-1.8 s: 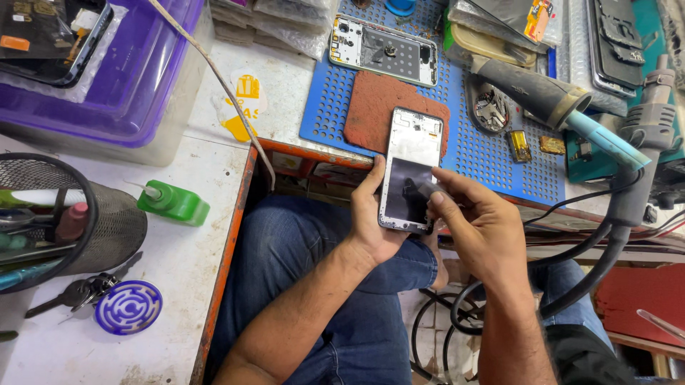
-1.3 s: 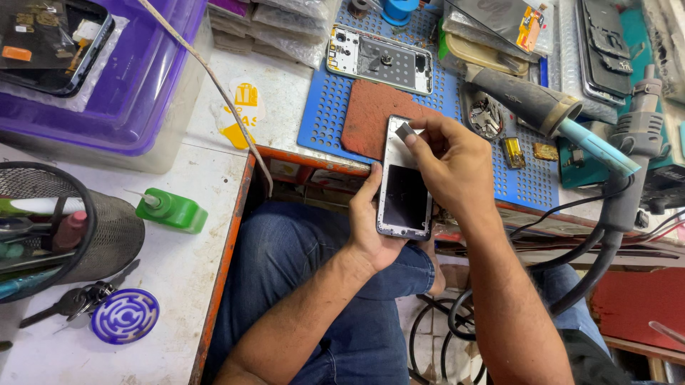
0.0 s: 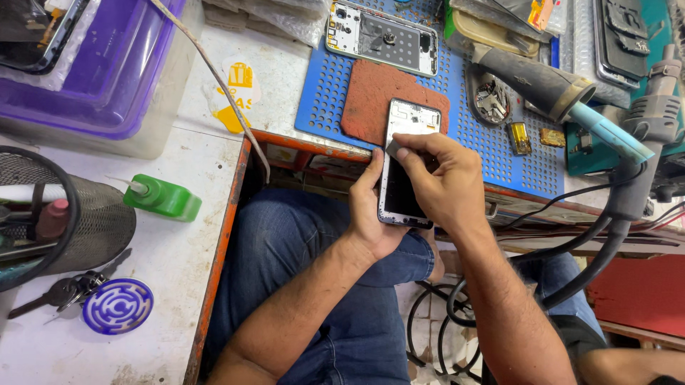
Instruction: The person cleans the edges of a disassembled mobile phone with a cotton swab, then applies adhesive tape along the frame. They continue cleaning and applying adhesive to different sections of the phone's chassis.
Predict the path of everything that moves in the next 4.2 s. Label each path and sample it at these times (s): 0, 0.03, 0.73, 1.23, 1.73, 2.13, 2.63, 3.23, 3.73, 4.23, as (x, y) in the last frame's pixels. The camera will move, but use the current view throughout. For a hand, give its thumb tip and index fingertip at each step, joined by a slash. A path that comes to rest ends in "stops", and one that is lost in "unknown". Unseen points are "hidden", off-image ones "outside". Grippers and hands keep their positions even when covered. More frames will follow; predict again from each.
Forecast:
small metal razor blade: (394, 149) (393, 153) (387, 194) (395, 165) (392, 163) (388, 184) (382, 211) (380, 220) stops
left hand: (374, 152)/(414, 153) (373, 152)/(414, 153) (371, 151)/(428, 159) (373, 158)/(412, 161) (371, 158)/(412, 158) (371, 155)/(415, 160) (368, 155)/(423, 161) (369, 154)/(424, 163) (372, 155)/(422, 162) (375, 154)/(411, 164)
right hand: (404, 154)/(401, 138) (403, 158)/(400, 142) (399, 201)/(396, 185) (403, 168)/(403, 155) (399, 165)/(399, 152) (398, 188)/(395, 176) (395, 220)/(389, 206) (393, 220)/(386, 207) (394, 220)/(385, 208) (400, 222)/(382, 216)

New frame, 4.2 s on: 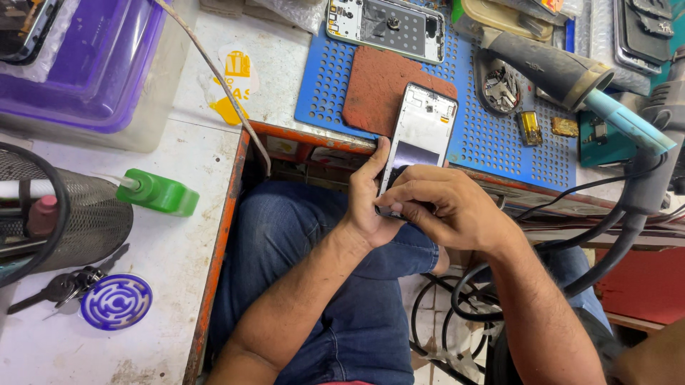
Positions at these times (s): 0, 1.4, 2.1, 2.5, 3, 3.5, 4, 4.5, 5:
small metal razor blade: (384, 210) hidden hidden hidden hidden hidden hidden hidden (435, 221)
left hand: (378, 140)/(416, 151) (381, 135)/(419, 151) (380, 139)/(421, 150) (377, 140)/(423, 151) (379, 138)/(428, 149) (377, 136)/(430, 151) stops
right hand: (403, 212)/(385, 205) (399, 215)/(384, 208) (398, 215)/(382, 206) (397, 216)/(385, 209) (398, 214)/(386, 205) (396, 215)/(383, 207) (391, 210)/(380, 201) (381, 202)/(374, 196) (448, 228)/(451, 218)

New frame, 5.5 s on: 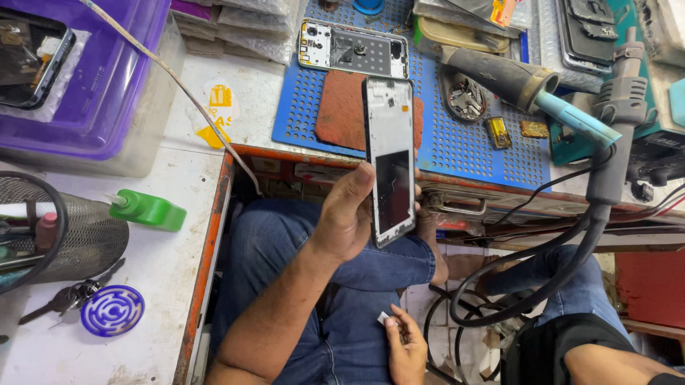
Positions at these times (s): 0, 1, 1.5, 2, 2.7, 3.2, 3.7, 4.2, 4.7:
silver phone chassis with black panel: (391, 160) (328, 158) (271, 182) (292, 200) (301, 194) (315, 200) (332, 209) (334, 215) (333, 202)
small metal razor blade: (383, 318) (463, 156) hidden hidden (442, 160) stops
white and green toothbrush: (24, 210) (24, 210) outside outside (377, 238) (308, 241) (388, 191) (406, 114) (407, 142)
left hand: (365, 166)/(413, 167) (273, 144)/(366, 136) (223, 168)/(282, 147) (236, 174)/(308, 161) (253, 172)/(337, 175) (269, 174)/(343, 190) (288, 182)/(366, 194) (287, 186)/(366, 196) (294, 182)/(365, 191)
right hand: (388, 319)/(392, 303) (470, 185)/(474, 180) (140, 241)/(118, 190) unknown

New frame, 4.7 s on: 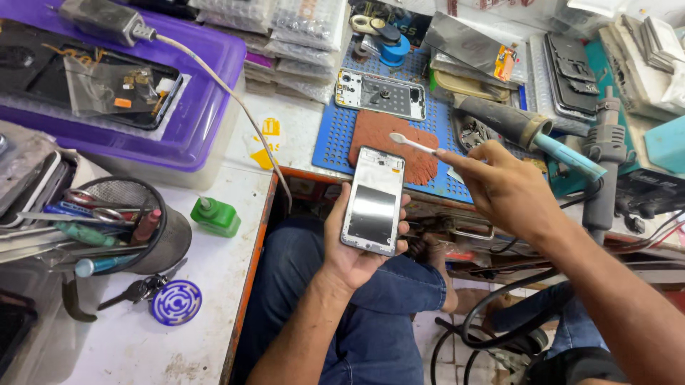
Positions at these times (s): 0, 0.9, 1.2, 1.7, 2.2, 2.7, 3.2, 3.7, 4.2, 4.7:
silver phone chassis with black panel: (374, 200) (373, 197) (372, 197) (373, 195) (371, 198) (377, 187) (358, 180) (355, 174) (372, 218) (405, 223)
white and green toothbrush: (437, 153) (445, 162) (448, 165) (453, 164) (453, 207) (397, 264) (376, 297) (406, 265) (433, 279) (460, 201)
left hand: (343, 183)/(401, 191) (343, 178)/(400, 189) (344, 183)/(399, 191) (343, 186)/(398, 195) (342, 182)/(392, 188) (343, 179)/(394, 177) (325, 181)/(377, 164) (324, 188)/(371, 161) (414, 235)/(360, 172) (401, 235)/(382, 215)
right hand: (459, 200)/(430, 175) (455, 219)/(432, 187) (458, 206)/(438, 177) (461, 203)/(445, 173) (465, 251)/(449, 222) (437, 288)/(417, 263) (401, 312)/(390, 282) (424, 305)/(418, 278) (443, 291)/(433, 273) (429, 208)/(423, 199)

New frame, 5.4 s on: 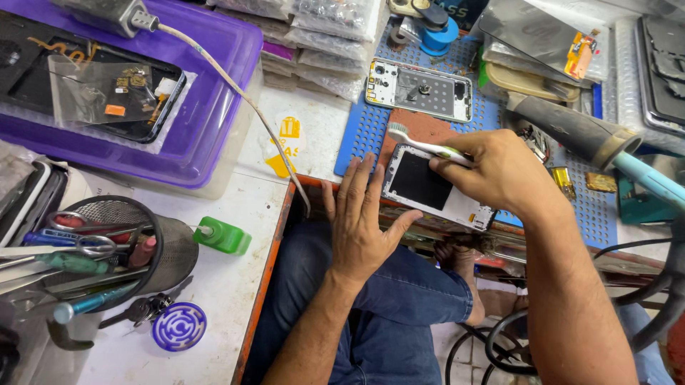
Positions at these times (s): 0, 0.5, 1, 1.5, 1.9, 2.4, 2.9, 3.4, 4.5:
silver phone chassis with black panel: (437, 189) (434, 193) (434, 193) (434, 193) (434, 193) (434, 193) (434, 193) (420, 188) (415, 190)
small metal razor blade: (510, 199) (510, 199) (510, 199) (510, 199) (510, 199) (535, 191) (568, 182) (404, 149) (415, 156)
white and green toothbrush: (433, 149) (579, 120) (353, 103) (66, 245) stops
left hand: (420, 215)/(377, 165) (403, 237)/(350, 206) (424, 313)/(397, 272) (383, 241)/(390, 238) (415, 221)/(353, 135) (423, 227)/(377, 113) (424, 222)/(374, 111) (427, 222)/(368, 110) (423, 217)/(371, 115)
right hand: (435, 163)/(435, 145) (577, 149)/(552, 115) (214, 214)/(205, 149) (177, 281)/(136, 189) (525, 206)/(547, 164) (518, 220)/(524, 186) (546, 183)/(549, 166) (415, 151)/(418, 144) (420, 165)/(427, 155)

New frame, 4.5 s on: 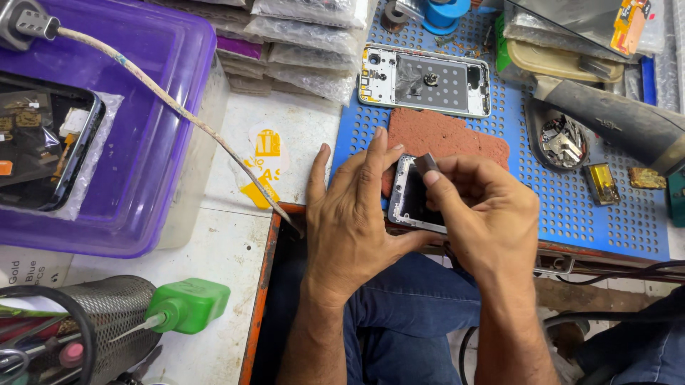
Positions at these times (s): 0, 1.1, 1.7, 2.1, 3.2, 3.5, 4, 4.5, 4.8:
silver phone chassis with black panel: (426, 199) (449, 201) (453, 200) stops
small metal razor blade: (426, 165) (412, 159) (416, 162) (409, 157) (408, 165) (407, 164) (407, 166) (405, 174) (408, 168)
left hand: (440, 240)/(376, 128) (439, 232)/(371, 127) (440, 239)/(362, 128) stops
right hand: (433, 177)/(440, 164) (419, 166)/(427, 152) (421, 166)/(424, 152) (417, 164)/(421, 151) (417, 171)/(417, 153) (417, 172)/(416, 154) (418, 170)/(413, 156) (416, 178)/(411, 165) (419, 173)/(415, 161)

